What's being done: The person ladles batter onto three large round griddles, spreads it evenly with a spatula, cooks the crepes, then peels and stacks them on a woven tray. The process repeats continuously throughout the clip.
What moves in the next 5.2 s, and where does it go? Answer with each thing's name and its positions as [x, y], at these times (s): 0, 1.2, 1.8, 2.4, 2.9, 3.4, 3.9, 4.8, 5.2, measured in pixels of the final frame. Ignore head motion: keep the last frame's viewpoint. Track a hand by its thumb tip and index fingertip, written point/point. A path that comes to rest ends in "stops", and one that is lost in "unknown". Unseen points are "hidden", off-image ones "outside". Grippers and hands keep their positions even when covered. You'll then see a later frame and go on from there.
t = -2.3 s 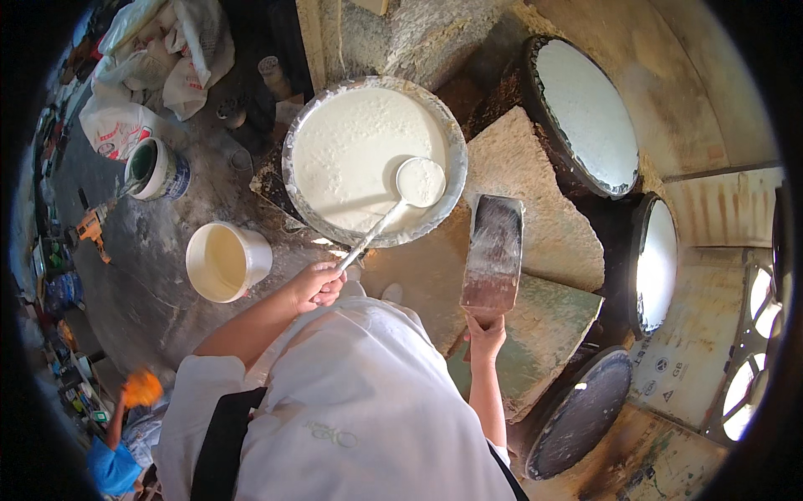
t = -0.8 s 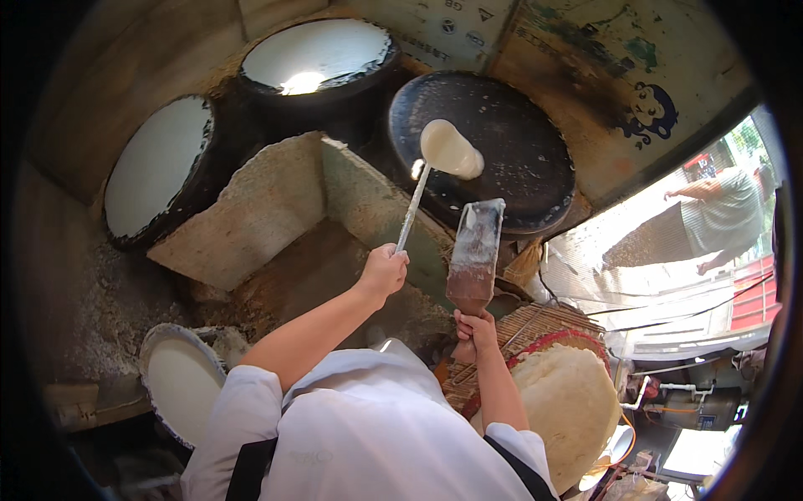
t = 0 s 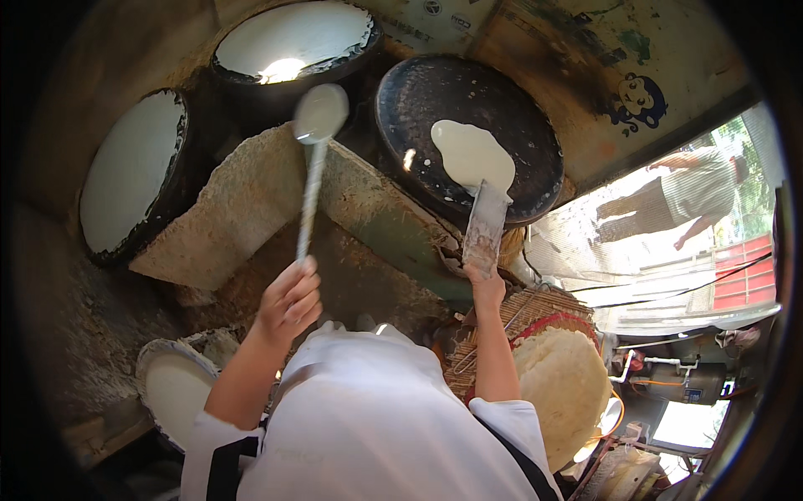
long-handled metal ladle: [314, 169] [186, 387] stops
wide flat batter spatula: [486, 229] [457, 194] [486, 184] [527, 195] [476, 167] [471, 157] [519, 175] [494, 148] [525, 151]
left hand: [300, 268]/[306, 274] [246, 385]/[250, 380] [252, 332]/[255, 323] [250, 336]/[252, 327] [249, 332]/[252, 324] [254, 336]/[255, 328] [254, 342]/[256, 334] [261, 344]/[261, 337] [261, 344]/[261, 336]
right hand: [463, 268]/[493, 261] [459, 238]/[475, 228] [477, 225]/[485, 224] [512, 223]/[513, 237] [477, 223]/[491, 204] [471, 189]/[476, 197] [508, 213]/[519, 204] [492, 192]/[500, 183] [519, 178]/[515, 196]

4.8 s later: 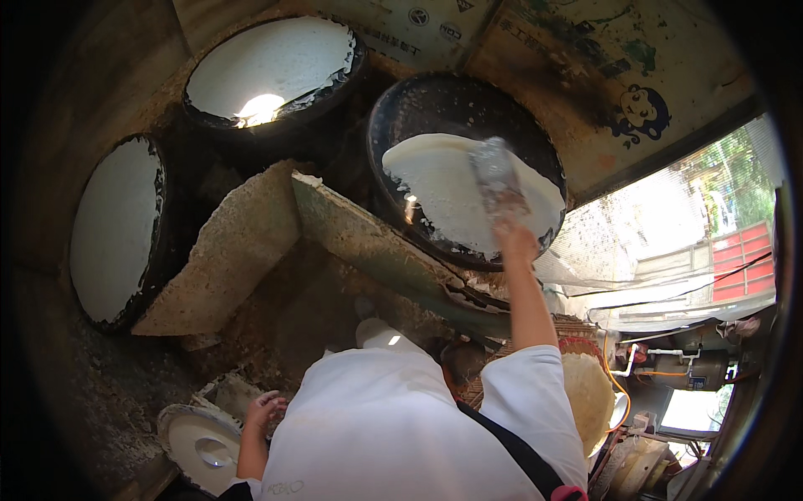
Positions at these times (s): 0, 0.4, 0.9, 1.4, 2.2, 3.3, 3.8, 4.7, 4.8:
wide flat batter spatula: [498, 183] [531, 185] [456, 168] [526, 174] [551, 196] [545, 172] [420, 141] [413, 135] [438, 125]
right hand: [497, 232]/[505, 220] [525, 215]/[520, 232] [468, 220]/[476, 206] [523, 203]/[521, 221] [541, 212]/[544, 222] [536, 187]/[533, 202] [439, 183]/[446, 175] [434, 170]/[441, 163] [452, 166]/[455, 163]

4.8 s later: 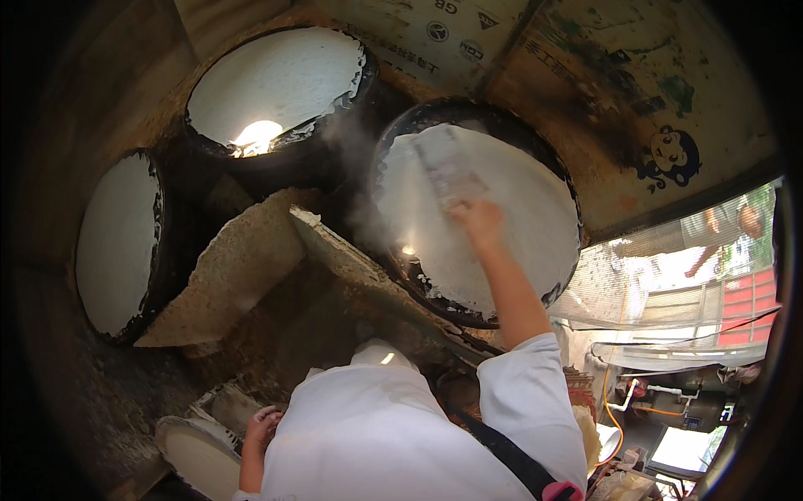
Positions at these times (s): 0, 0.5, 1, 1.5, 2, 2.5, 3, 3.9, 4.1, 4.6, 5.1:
long-handled metal ladle: [212, 467] [212, 467] [212, 467] [212, 467] [212, 467] [212, 467] [212, 467] [212, 467] [212, 467] [212, 467] [266, 495]
wide flat batter spatula: [448, 167] [554, 189] [451, 153] [554, 177] [466, 144] [548, 161] [482, 133] [539, 139] [442, 109] [193, 396] [209, 436]
left hand: [275, 415]/[272, 405] [274, 414]/[272, 404] [277, 412]/[273, 403] [278, 414]/[275, 406] [282, 414]/[278, 405] [281, 414]/[277, 405] [283, 415]/[280, 407] [280, 409]/[279, 399] [284, 420]/[282, 412] [315, 460]/[311, 454] [276, 494]/[276, 495]
right hand: [459, 214]/[463, 209] [544, 210]/[542, 226] [464, 199]/[469, 193] [545, 195]/[543, 212] [473, 186]/[477, 180] [540, 182]/[540, 195] [486, 168]/[498, 166] [543, 173]/[552, 171] [477, 143]/[483, 129] [233, 384]/[203, 360] [228, 433]/[213, 423]

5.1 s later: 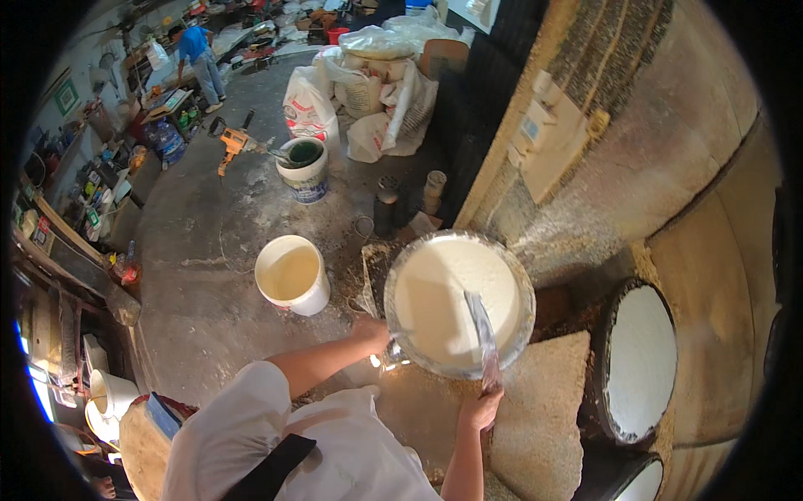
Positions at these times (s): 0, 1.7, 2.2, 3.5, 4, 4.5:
long-handled metal ladle: [397, 343] [426, 321] [422, 314] [405, 298] stops
wide flat batter spatula: [484, 342] [472, 388] [467, 405] [418, 315] stops
left hand: [382, 340]/[379, 332] [381, 361]/[374, 362] [375, 350]/[368, 351] [379, 273]/[385, 270] [413, 408]/[419, 414] [439, 431]/[440, 435]
right hand: [482, 390]/[501, 387] [457, 431]/[474, 419] [462, 451]/[473, 444] [382, 474]/[384, 478] outside outside

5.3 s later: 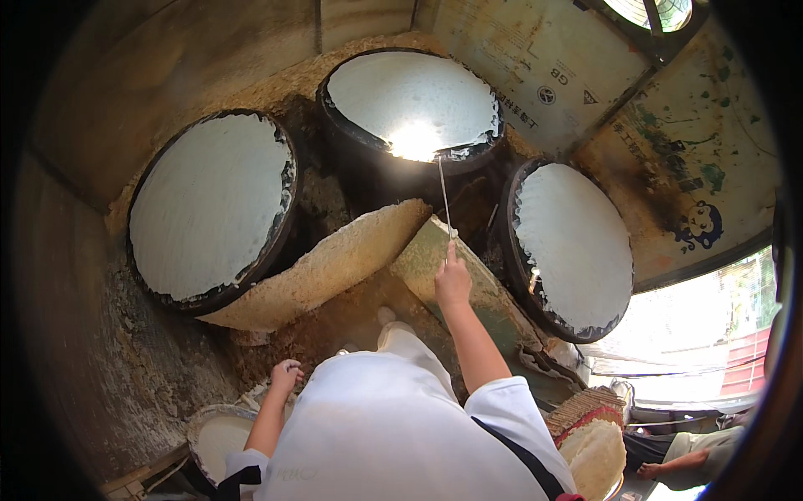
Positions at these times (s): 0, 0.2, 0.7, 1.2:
thin metal rod tool: [445, 204] [489, 184] [501, 163] [486, 185]
right hand: [446, 264]/[457, 243] [474, 222]/[487, 208] [500, 171]/[494, 170] [472, 200]/[471, 204]

